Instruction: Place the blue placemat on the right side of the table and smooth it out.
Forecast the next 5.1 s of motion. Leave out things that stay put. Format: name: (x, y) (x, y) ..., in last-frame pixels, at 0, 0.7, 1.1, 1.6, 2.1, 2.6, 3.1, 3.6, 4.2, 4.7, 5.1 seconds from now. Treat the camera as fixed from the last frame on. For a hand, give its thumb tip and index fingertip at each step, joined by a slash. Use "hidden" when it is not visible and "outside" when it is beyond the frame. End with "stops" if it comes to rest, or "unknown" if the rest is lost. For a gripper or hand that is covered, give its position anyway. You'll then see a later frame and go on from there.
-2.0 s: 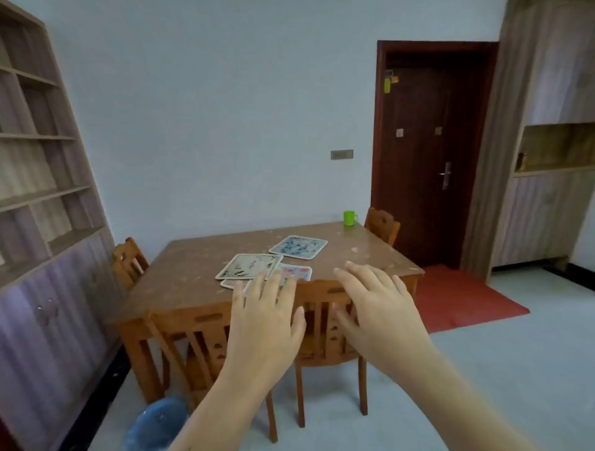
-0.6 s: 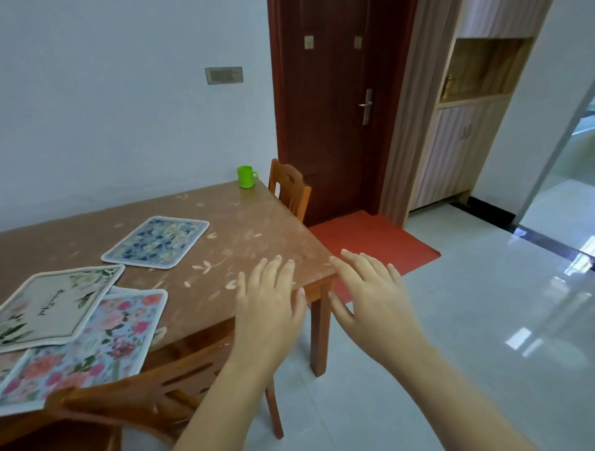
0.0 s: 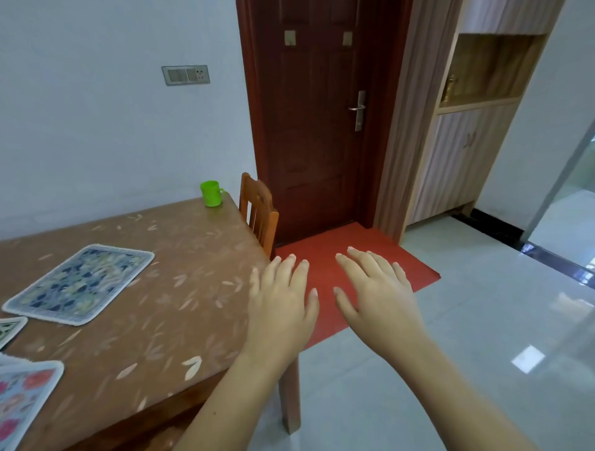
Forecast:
blue placemat with white flowers and lettered border: (82, 282) (82, 282) (82, 282) (82, 282) (82, 282) (82, 282) (82, 282) (82, 282) (89, 283) (89, 282) (100, 279)
left hand: (313, 286)/(305, 257) (341, 209)/(332, 194) (308, 178)/(300, 170) (265, 181)/(257, 183) (230, 193)/(218, 189) (187, 224)/(173, 218) (148, 259)/(132, 260) (134, 281)/(121, 280) (132, 282)/(124, 281) (126, 282)/(127, 279) (140, 275)/(140, 273)
right hand: (336, 286)/(337, 252) (359, 210)/(356, 193) (322, 175)/(317, 161) (273, 178)/(266, 169) (237, 178)/(226, 172) (196, 202)/(182, 198) (151, 240)/(137, 240) (139, 269)/(126, 268) (138, 274)/(132, 270) (141, 272)/(134, 269) (144, 262)/(142, 265)

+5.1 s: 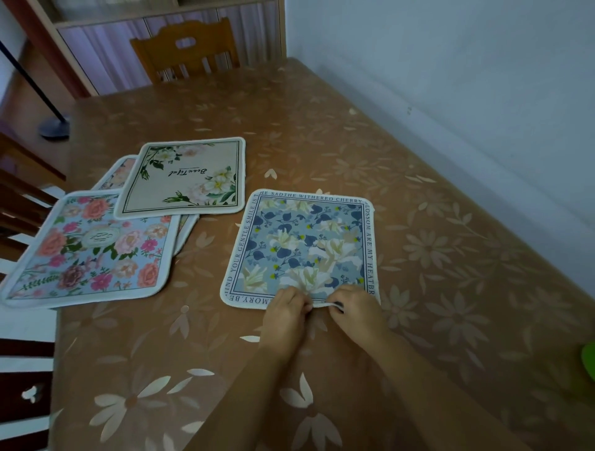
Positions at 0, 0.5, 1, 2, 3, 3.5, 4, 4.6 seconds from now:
blue placemat with white flowers and lettered border: (304, 246) (339, 309) (398, 378) (460, 417) (469, 414) (475, 417) stops
left hand: (303, 307)/(304, 306) (358, 380)/(358, 373) outside outside outside outside outside outside
right hand: (332, 301)/(328, 298) (382, 368)/(375, 363) (457, 442)/(442, 436) outside outside outside outside outside

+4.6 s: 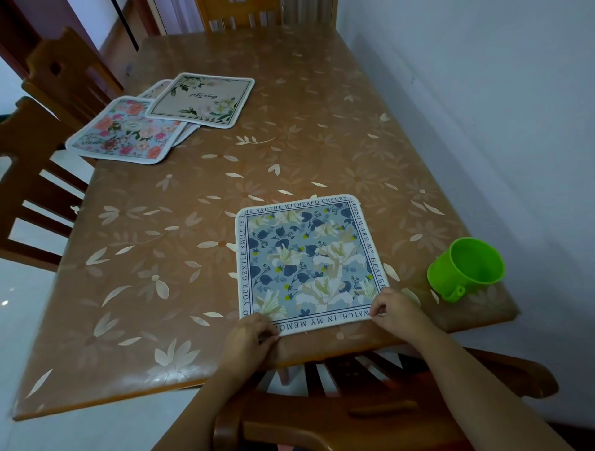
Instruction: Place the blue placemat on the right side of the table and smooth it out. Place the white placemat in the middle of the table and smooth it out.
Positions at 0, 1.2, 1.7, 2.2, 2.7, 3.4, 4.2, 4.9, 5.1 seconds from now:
blue placemat with white flowers and lettered border: (310, 259) (309, 261) (309, 273) (310, 276) (311, 270) (310, 259) (303, 240) stops
left hand: (276, 337)/(277, 336) (290, 296)/(277, 264) (285, 252)/(278, 226) (280, 219)/(266, 199) (285, 251)/(265, 226) (301, 309)/(285, 273) (168, 358)/(162, 334) outside outside
right hand: (373, 316)/(372, 315) (323, 327)/(321, 275) (299, 257)/(297, 227) (301, 207)/(311, 187) (314, 232)/(335, 209) (305, 305)/(318, 266) (192, 334)/(194, 303) outside outside

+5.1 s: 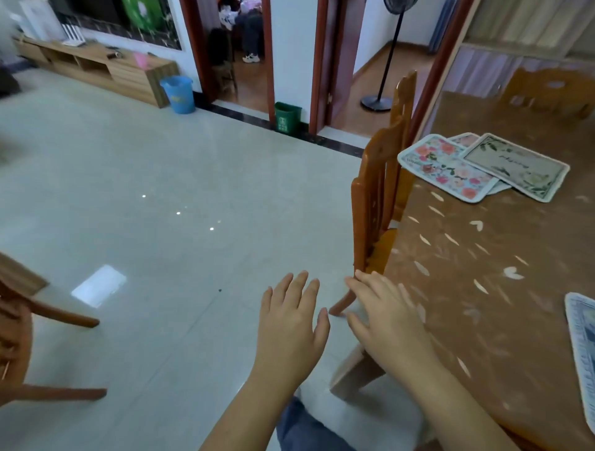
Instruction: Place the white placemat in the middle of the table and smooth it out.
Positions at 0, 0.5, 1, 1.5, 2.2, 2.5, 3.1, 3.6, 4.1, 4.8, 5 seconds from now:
white floral placemat with 'Beautiful' text: (516, 166) (516, 166) (516, 166) (516, 166) (516, 166) (516, 166) (516, 166) (516, 166) (513, 160) (496, 129) (485, 119)
left hand: (321, 313)/(313, 285) (306, 184)/(305, 165) (301, 136)/(304, 123) (338, 115)/(344, 105) (431, 118)/(440, 114) (448, 121)/(459, 116) (466, 128)/(477, 127) (469, 145)/(481, 145) (475, 146)/(482, 145) (477, 119)/(480, 119) (467, 112)/(471, 111)
right hand: (341, 304)/(342, 270) (327, 180)/(336, 164) (315, 133)/(326, 124) (347, 111)/(361, 104) (438, 132)/(456, 125) (454, 129)/(472, 123) (472, 127)/(487, 127) (469, 144)/(484, 147) (473, 144)/(480, 148) (476, 124)/(479, 125) (469, 116)/(471, 117)

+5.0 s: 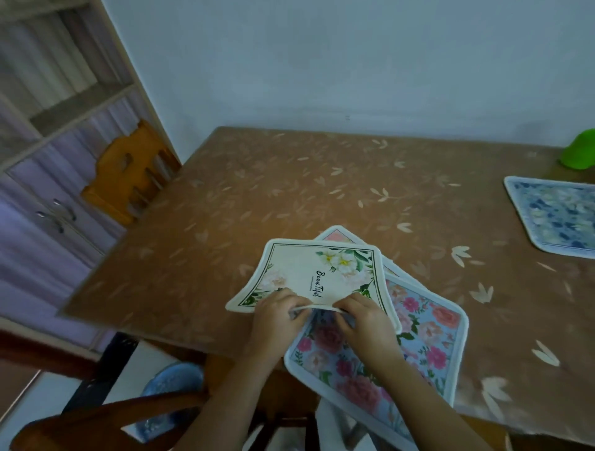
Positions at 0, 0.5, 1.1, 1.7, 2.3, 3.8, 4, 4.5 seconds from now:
white floral placemat with 'Beautiful' text: (316, 279) (338, 316) (386, 327) (474, 310) (518, 321) (542, 317) stops
light blue placemat with pink roses: (386, 349) (386, 349) (386, 349) (386, 349) (386, 349) (377, 341) stops
left hand: (309, 309)/(308, 303) (342, 357)/(342, 351) (400, 370)/(400, 364) (520, 353)/(520, 350) (593, 395)/(591, 390) (331, 379)/(331, 367) (336, 396)/(336, 368) (333, 392)/(335, 381)
right hand: (337, 310)/(335, 306) (375, 357)/(373, 355) (439, 382)/(432, 374) (561, 366)/(554, 363) outside (345, 387)/(352, 370) (341, 400)/(348, 370) (343, 406)/(350, 372)

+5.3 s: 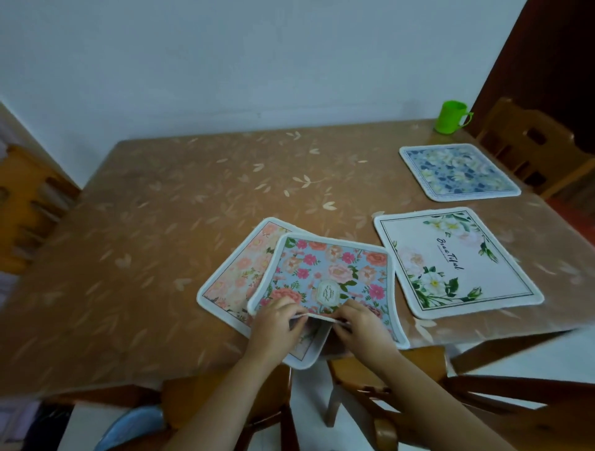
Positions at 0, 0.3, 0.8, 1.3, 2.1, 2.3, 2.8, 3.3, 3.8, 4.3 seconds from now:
light blue placemat with pink roses: (327, 291) (319, 290) (246, 293) (160, 305) (115, 323) (74, 332) outside outside outside outside
left hand: (305, 312)/(305, 308) (290, 313)/(292, 310) (209, 326)/(210, 324) (108, 348)/(110, 345) (50, 365)/(52, 360) (3, 376)/(2, 373) outside outside outside outside
right hand: (333, 320)/(329, 316) (325, 321)/(318, 317) (243, 327)/(242, 321) (143, 342)/(137, 332) (116, 352)/(114, 347) (71, 361)/(69, 355) outside outside outside outside

